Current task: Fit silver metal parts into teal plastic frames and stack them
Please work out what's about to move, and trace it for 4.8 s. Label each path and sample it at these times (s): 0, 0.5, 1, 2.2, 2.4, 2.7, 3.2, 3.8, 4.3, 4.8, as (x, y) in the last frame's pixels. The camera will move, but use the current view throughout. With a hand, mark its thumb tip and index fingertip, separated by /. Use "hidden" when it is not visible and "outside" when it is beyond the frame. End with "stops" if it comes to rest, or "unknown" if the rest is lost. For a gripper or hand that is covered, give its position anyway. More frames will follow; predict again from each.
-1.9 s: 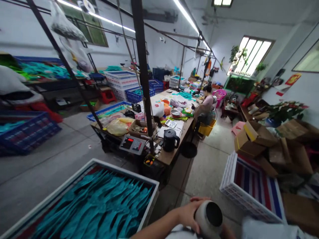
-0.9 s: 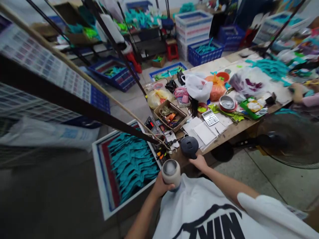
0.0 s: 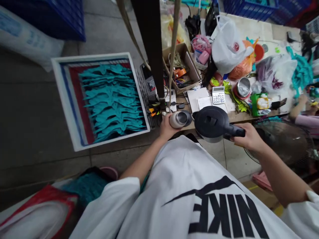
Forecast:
black electric kettle: (212, 124) (211, 128) (210, 128) (210, 126) (210, 127) (209, 127) (206, 127) (199, 126) (195, 126) (198, 126)
left hand: (180, 128)/(173, 115) (183, 126)/(179, 113) (183, 126)/(179, 113) (183, 128)/(180, 114) (184, 128)/(181, 113) (183, 129)/(180, 114) (182, 128)/(179, 113) (181, 129)/(177, 114) (182, 131)/(177, 116) (185, 131)/(179, 116)
right hand: (231, 137)/(233, 138) (232, 137)/(235, 138) (231, 134)/(235, 134) (230, 134)/(234, 132) (230, 134)/(234, 134) (231, 134)/(236, 135) (227, 132)/(233, 133) (221, 130)/(226, 130) (217, 129)/(221, 129) (216, 131)/(225, 127)

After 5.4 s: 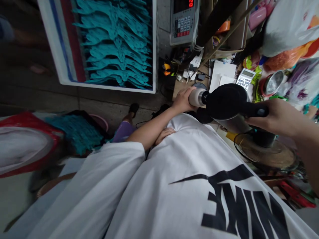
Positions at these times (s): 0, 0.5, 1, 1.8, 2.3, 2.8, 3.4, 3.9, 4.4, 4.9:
beige metal thermos bottle: (196, 98) (198, 96) (200, 96) (195, 97) (193, 97) (195, 96) (193, 91) (194, 91) (194, 93) (197, 90)
black electric kettle: (228, 106) (226, 108) (229, 108) (233, 107) (229, 108) (223, 107) (215, 102) (224, 100) (223, 99) (229, 97)
left hand: (194, 107)/(197, 89) (196, 107)/(199, 89) (197, 104)/(200, 87) (195, 106)/(196, 89) (192, 107)/(195, 88) (196, 105)/(197, 86) (196, 103)/(196, 84) (200, 99)/(193, 82) (197, 99)/(195, 83) (198, 98)/(200, 81)

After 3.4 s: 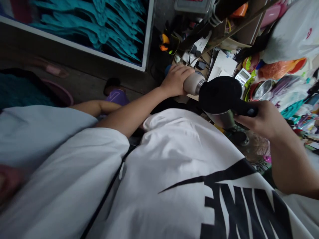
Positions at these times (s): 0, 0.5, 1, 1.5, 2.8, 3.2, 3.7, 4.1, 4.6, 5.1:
beige metal thermos bottle: (191, 82) (192, 82) (192, 85) (196, 82) (195, 87) (194, 85) (163, 70) (166, 98) (176, 116) (170, 141)
black electric kettle: (221, 99) (228, 99) (228, 98) (234, 96) (236, 105) (232, 104) (217, 90) (214, 91) (212, 91) (209, 95)
left hand: (192, 95)/(195, 74) (197, 92)/(193, 71) (193, 92)/(194, 73) (195, 91)/(200, 73) (190, 98)/(197, 79) (190, 97)/(196, 78) (174, 87)/(163, 59) (174, 108)/(160, 86) (186, 121)/(171, 107) (178, 142)/(164, 136)
right hand: (237, 118)/(246, 121) (235, 119)/(240, 120) (232, 120)/(239, 121) (239, 120)/(251, 120) (242, 125)/(249, 126) (235, 129)/(236, 131) (211, 111)/(212, 111) (207, 105)/(207, 102) (207, 100)/(206, 98) (207, 102)/(208, 99)

